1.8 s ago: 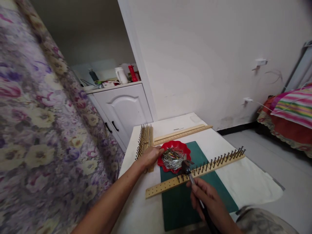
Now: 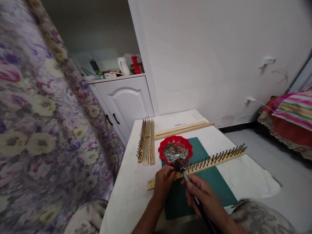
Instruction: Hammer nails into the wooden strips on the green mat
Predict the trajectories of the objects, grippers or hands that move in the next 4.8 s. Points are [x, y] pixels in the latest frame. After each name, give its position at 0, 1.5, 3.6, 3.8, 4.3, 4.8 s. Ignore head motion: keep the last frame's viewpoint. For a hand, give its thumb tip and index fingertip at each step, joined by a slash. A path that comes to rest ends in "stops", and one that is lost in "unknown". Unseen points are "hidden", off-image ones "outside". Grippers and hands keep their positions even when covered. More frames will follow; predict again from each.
claw hammer with black grip: [191, 189] [197, 183] [196, 187] [197, 187] [200, 189] [201, 189]
metal nail: hidden hidden [164, 159] [162, 160] [170, 179] [175, 179]
left hand: [175, 172]/[176, 174] [167, 145]/[167, 148] [159, 159]/[161, 161] [157, 161]/[158, 163] [164, 180]/[168, 181] [169, 180]/[173, 183]
right hand: [187, 181]/[184, 184] [193, 177]/[190, 183] [192, 182]/[189, 187] [192, 182]/[190, 186] [195, 181]/[192, 184] [197, 181]/[193, 185]

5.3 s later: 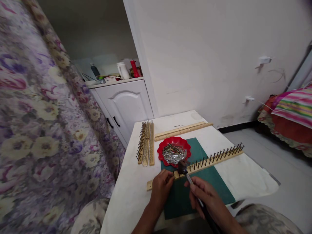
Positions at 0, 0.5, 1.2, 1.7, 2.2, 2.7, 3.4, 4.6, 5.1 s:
claw hammer with black grip: [195, 189] [186, 191] [190, 185] [190, 183] [189, 183] [191, 184] [191, 186] [177, 188] [180, 187]
metal nail: hidden hidden hidden hidden hidden [160, 153] [164, 176] stops
left hand: [173, 177]/[174, 179] [171, 178]/[171, 183] [167, 174]/[169, 176] [162, 150]/[162, 152] [162, 149]/[163, 150] [159, 153]/[160, 154] [162, 178]/[165, 182] [167, 176]/[166, 180] [167, 176]/[169, 177]
right hand: [190, 183]/[187, 187] [181, 185]/[180, 190] [187, 180]/[185, 184] [187, 180]/[184, 185] [186, 180]/[183, 185] [187, 178]/[185, 182] [186, 181]/[185, 184] [174, 182]/[172, 186] [176, 182]/[174, 185]

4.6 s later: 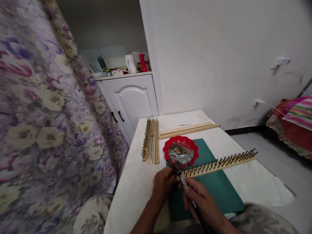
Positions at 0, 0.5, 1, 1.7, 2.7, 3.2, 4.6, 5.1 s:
claw hammer with black grip: [188, 190] [191, 190] [202, 189] [215, 182] [209, 179] [206, 178] [207, 178] [211, 182]
metal nail: [176, 175] [177, 176] [183, 170] stops
left hand: [174, 176]/[173, 181] [174, 176]/[175, 178] [172, 182]/[171, 176] [176, 179]/[175, 171] [177, 149]/[178, 151] unknown
right hand: [185, 185]/[181, 188] [187, 184]/[184, 187] [199, 183]/[195, 185] [213, 177]/[207, 177] [208, 175]/[202, 176] [203, 173]/[200, 176] [205, 172]/[200, 175] [207, 174]/[202, 176]

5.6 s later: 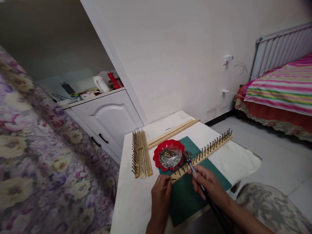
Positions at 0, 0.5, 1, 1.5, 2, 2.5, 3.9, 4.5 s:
claw hammer with black grip: [198, 179] [198, 177] [196, 180] [190, 185] [188, 187] [192, 180] [194, 174] [194, 178]
left hand: [171, 180]/[173, 182] [173, 178]/[175, 180] [174, 176]/[176, 175] [176, 175]/[177, 178] [174, 178]/[177, 180] [172, 178]/[174, 180] [172, 153]/[172, 154] [169, 176]/[169, 177]
right hand: [193, 172]/[190, 175] [193, 171]/[190, 174] [191, 173]/[188, 177] [186, 181]/[185, 186] [183, 184]/[184, 191] [189, 176]/[187, 180] [190, 171]/[189, 175] [190, 173]/[188, 177]

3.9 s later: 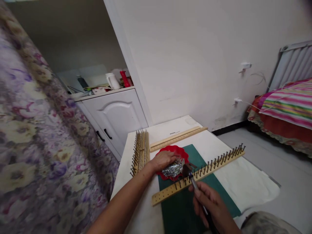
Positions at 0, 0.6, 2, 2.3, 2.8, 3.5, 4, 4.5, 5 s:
claw hammer with black grip: [198, 192] [198, 198] [181, 204] [186, 201] [195, 195] [194, 194] [196, 195] [197, 199] [196, 199]
metal nail: hidden [165, 185] [168, 190] [169, 190] [175, 188] stops
metal nail: hidden hidden hidden hidden hidden hidden [163, 172] [169, 195] [171, 191]
left hand: [174, 161]/[174, 162] [168, 186]/[169, 188] [169, 190]/[171, 191] [168, 188]/[170, 187] [165, 164]/[167, 165] [166, 163]/[167, 165] [161, 174]/[164, 174] [165, 198]/[169, 200] [169, 195]/[172, 195]
right hand: [194, 188]/[192, 191] [193, 191]/[191, 194] [176, 199]/[176, 205] [182, 197]/[180, 202] [191, 190]/[189, 194] [190, 189]/[188, 194] [191, 189]/[189, 193] [192, 191]/[190, 194] [191, 192]/[188, 194]

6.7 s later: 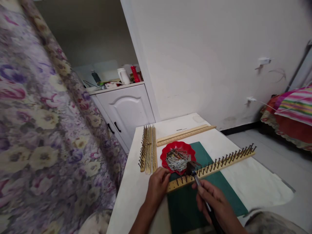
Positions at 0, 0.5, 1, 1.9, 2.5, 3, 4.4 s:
claw hammer with black grip: [201, 190] [202, 185] [201, 183] [205, 225] outside [207, 233] [174, 204]
metal nail: hidden hidden hidden [163, 181] [170, 182] [172, 175] [172, 184]
left hand: [169, 174]/[172, 176] [178, 155]/[178, 158] unknown
right hand: [197, 185]/[195, 187] [198, 181]/[194, 184] [198, 180]/[195, 183] [202, 221]/[198, 218] [205, 230]/[200, 227] [204, 228]/[199, 226] [169, 200]/[170, 205]

